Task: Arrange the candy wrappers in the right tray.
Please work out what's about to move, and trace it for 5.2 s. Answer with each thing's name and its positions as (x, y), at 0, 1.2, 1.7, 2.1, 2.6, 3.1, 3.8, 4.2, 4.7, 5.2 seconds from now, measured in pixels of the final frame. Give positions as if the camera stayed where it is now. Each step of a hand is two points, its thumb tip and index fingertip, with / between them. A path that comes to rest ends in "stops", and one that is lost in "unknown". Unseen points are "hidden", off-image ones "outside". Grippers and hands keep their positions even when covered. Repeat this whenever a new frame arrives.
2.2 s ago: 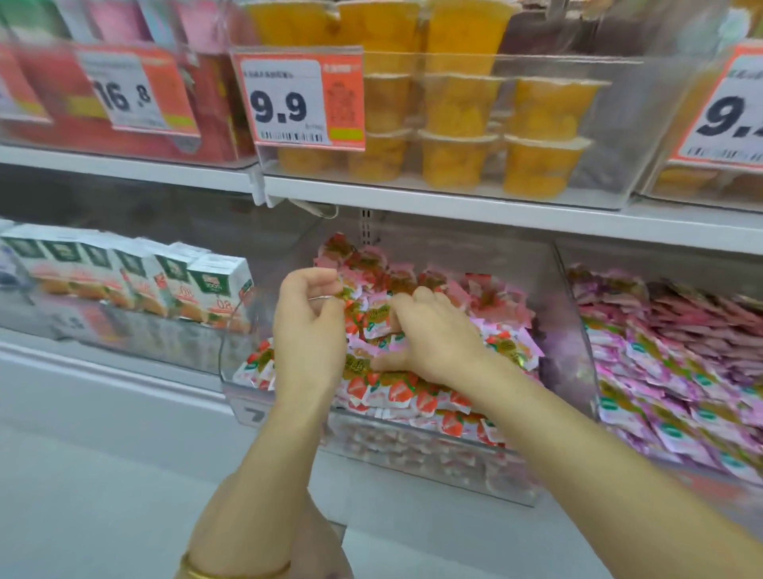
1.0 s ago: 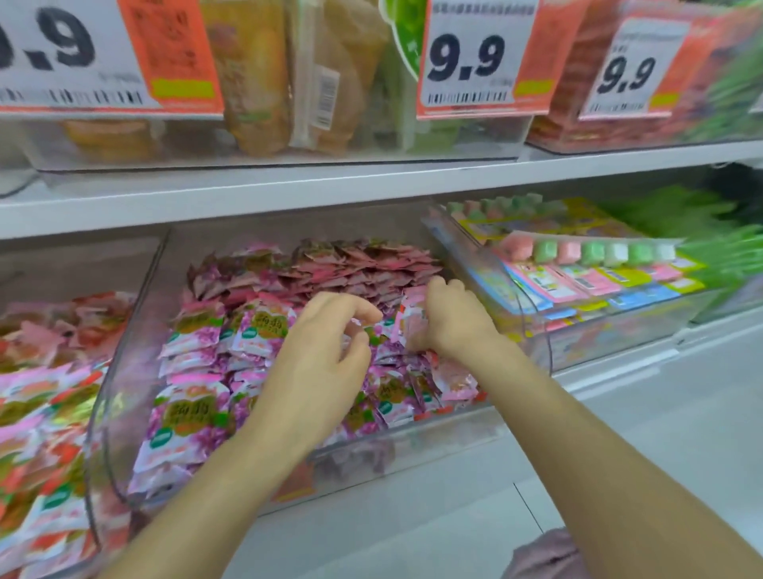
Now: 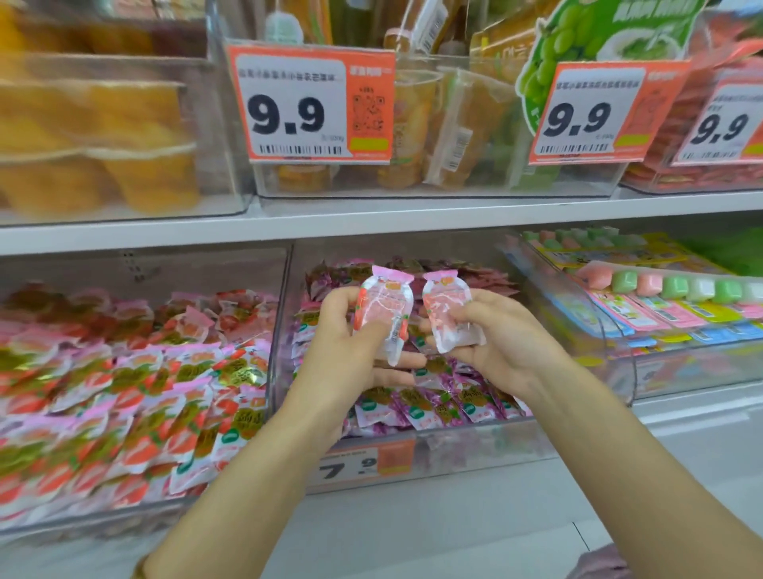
pair of strawberry jelly packets: (415, 310) (414, 315) (211, 321) (137, 357) (127, 369) hidden hidden hidden hidden hidden
pair of strawberry jelly packets: hidden hidden (493, 335) (493, 335) (493, 335) (493, 335) (495, 335) (499, 338) (484, 324) (436, 318)
left hand: (390, 310)/(385, 290) (405, 333)/(389, 284) (89, 357)/(88, 309) outside (49, 368)/(59, 332) (330, 344)/(361, 314) (437, 350)/(448, 333) (439, 352)/(451, 334) (445, 345)/(453, 325) (431, 323)/(425, 315)
right hand: (443, 314)/(430, 301) (432, 283)/(425, 289) (223, 283)/(222, 286) (142, 320)/(165, 319) (158, 310)/(179, 292) (475, 316)/(464, 310) (517, 345)/(515, 326) (491, 327)/(501, 318) (481, 317)/(486, 308) (466, 294)/(486, 287)

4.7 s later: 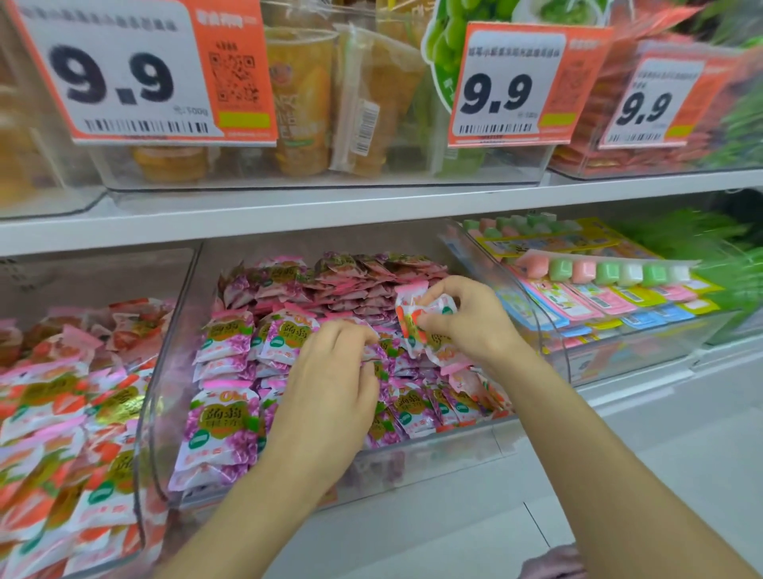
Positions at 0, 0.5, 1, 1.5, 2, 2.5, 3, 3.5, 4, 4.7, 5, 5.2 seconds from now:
pair of strawberry jelly packets: (423, 322) (364, 323) (281, 336) (123, 339) (135, 331) (135, 331) (135, 331) (135, 331) (135, 331) hidden hidden hidden
pair of strawberry jelly packets: hidden hidden hidden hidden hidden (474, 393) (458, 400) (439, 335) (346, 326) outside outside outside
left hand: (372, 353)/(383, 329) (353, 331)/(348, 322) (276, 342)/(260, 324) outside outside (362, 357)/(383, 337) (393, 361)/(414, 344) (410, 326)/(396, 297) (339, 309)/(321, 282) outside outside outside
right hand: (418, 316)/(422, 306) (393, 295)/(414, 287) (280, 320)/(283, 300) (78, 301)/(99, 286) (177, 316)/(138, 300) (485, 329)/(458, 316) (446, 373)/(472, 375) (455, 313)/(438, 309) (376, 308)/(347, 309) (48, 306)/(91, 310) (52, 354)/(99, 312) (109, 318)/(100, 301)

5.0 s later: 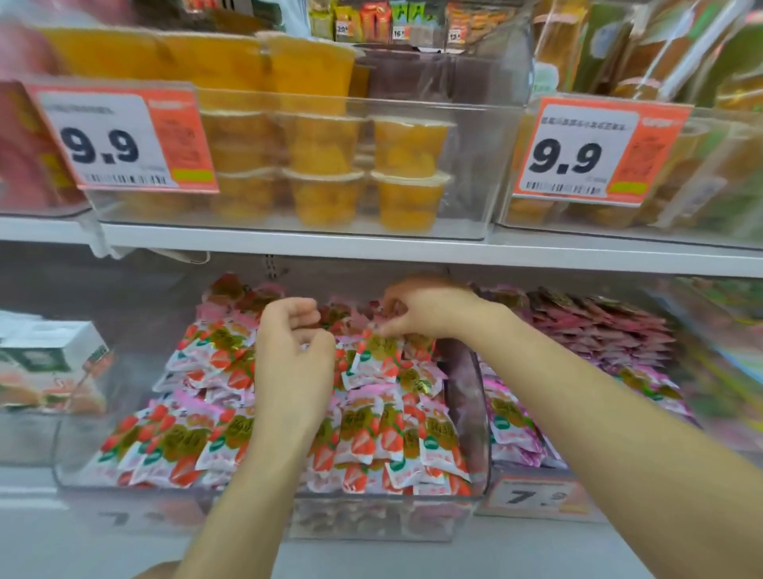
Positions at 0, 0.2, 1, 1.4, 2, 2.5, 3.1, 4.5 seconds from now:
left hand: (321, 327)/(314, 297) (320, 328)/(314, 299) (337, 337)/(336, 307) (331, 335)/(330, 305) (332, 334)/(331, 306) (612, 384)/(627, 354) (630, 401)/(643, 386) (630, 376)/(650, 347)
right hand: (373, 332)/(386, 306) (405, 313)/(393, 299) (368, 363)/(376, 350) (352, 366)/(360, 335) (417, 325)/(383, 281) (726, 392)/(697, 378) (723, 458)/(724, 491) (661, 403)/(647, 375)

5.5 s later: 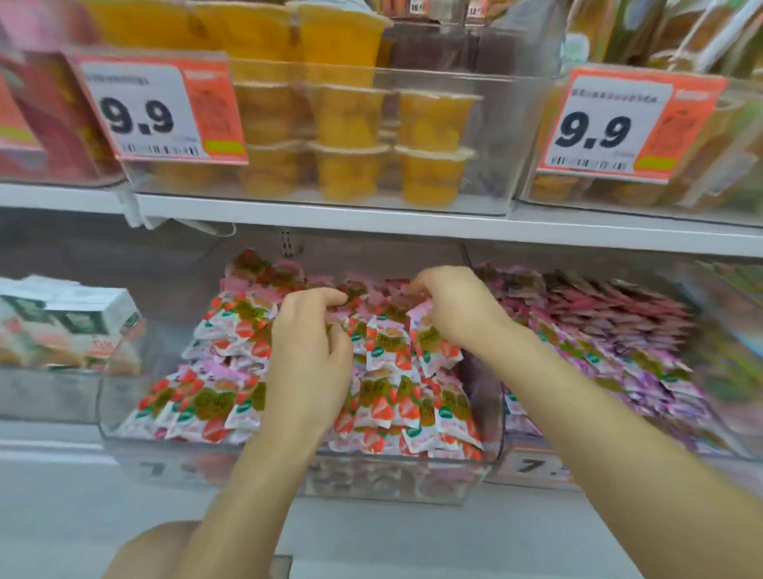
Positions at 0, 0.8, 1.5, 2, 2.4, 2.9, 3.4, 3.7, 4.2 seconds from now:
single strawberry jelly packet: hidden hidden hidden hidden outside (724, 369) (654, 381) (666, 360) (554, 329)
left hand: (326, 324)/(339, 294) (637, 378)/(654, 361) (627, 374)/(641, 368) (647, 379)/(644, 364) (632, 376)/(648, 362) (629, 339)/(656, 327) (638, 360)/(656, 355) (557, 316)/(575, 301) (352, 311)/(372, 298)
right hand: (438, 305)/(413, 290) (736, 375)/(710, 356) (708, 414)/(679, 442) (705, 407)/(680, 450) (733, 400)/(736, 403) (740, 349)/(732, 329) (663, 380)/(653, 362) (669, 358)/(685, 362) (556, 327)/(542, 313)

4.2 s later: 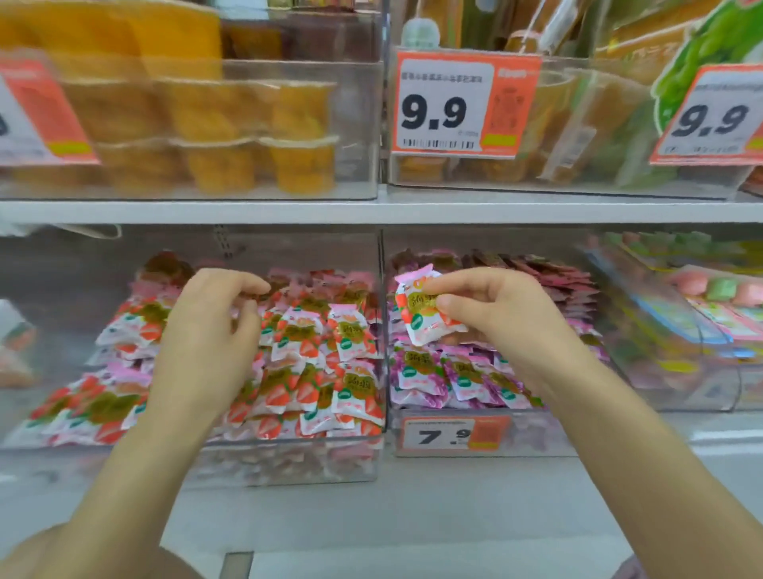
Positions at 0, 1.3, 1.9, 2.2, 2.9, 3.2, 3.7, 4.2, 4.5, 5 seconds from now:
clear bin of purple grape packets: (501, 340) (501, 340) (501, 340) (501, 340) (501, 340) (508, 339) (503, 344) (484, 320) (488, 317) (497, 313)
clear bin of red strawberry packets: (227, 358) (227, 358) (227, 358) (227, 358) (227, 358) (227, 358) (227, 358) (227, 358) (227, 358) (241, 345)
left hand: (239, 304)/(259, 289) (309, 339)/(319, 306) (470, 334)/(448, 295) (493, 342)/(475, 304) (473, 326)/(455, 290) (519, 404)/(500, 381) (507, 420)/(506, 408) (501, 371)/(497, 366) (507, 382)/(503, 362) (254, 405)/(247, 365)
right hand: (429, 302)/(412, 290) (479, 321)/(458, 313) (498, 337)/(479, 306) (491, 340)/(476, 311) (483, 336)/(474, 302) (529, 366)/(512, 361) (546, 408)/(545, 414) (525, 364)/(529, 373) (526, 378)/(536, 381) (295, 422)/(308, 410)

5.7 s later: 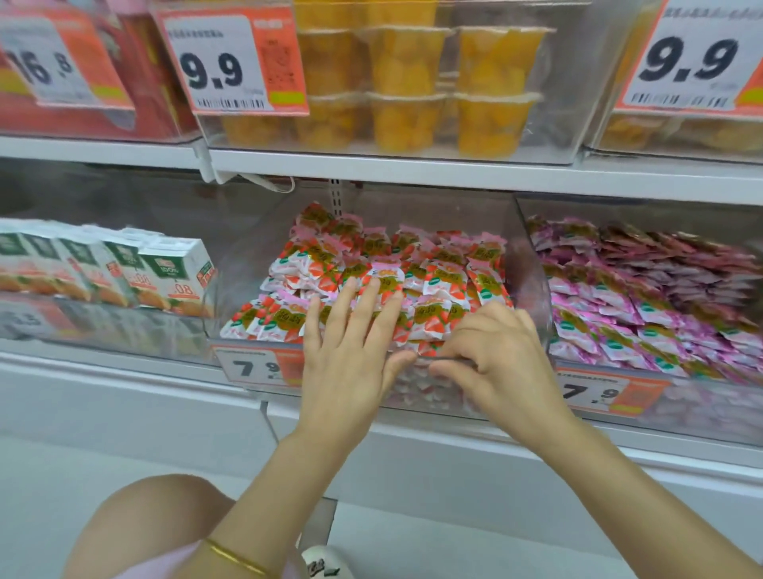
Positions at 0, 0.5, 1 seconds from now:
left hand: (413, 338)/(389, 297) (416, 320)/(392, 284) (418, 328)/(395, 290)
right hand: (426, 358)/(443, 365) (428, 340)/(443, 344) (428, 343)/(445, 350)

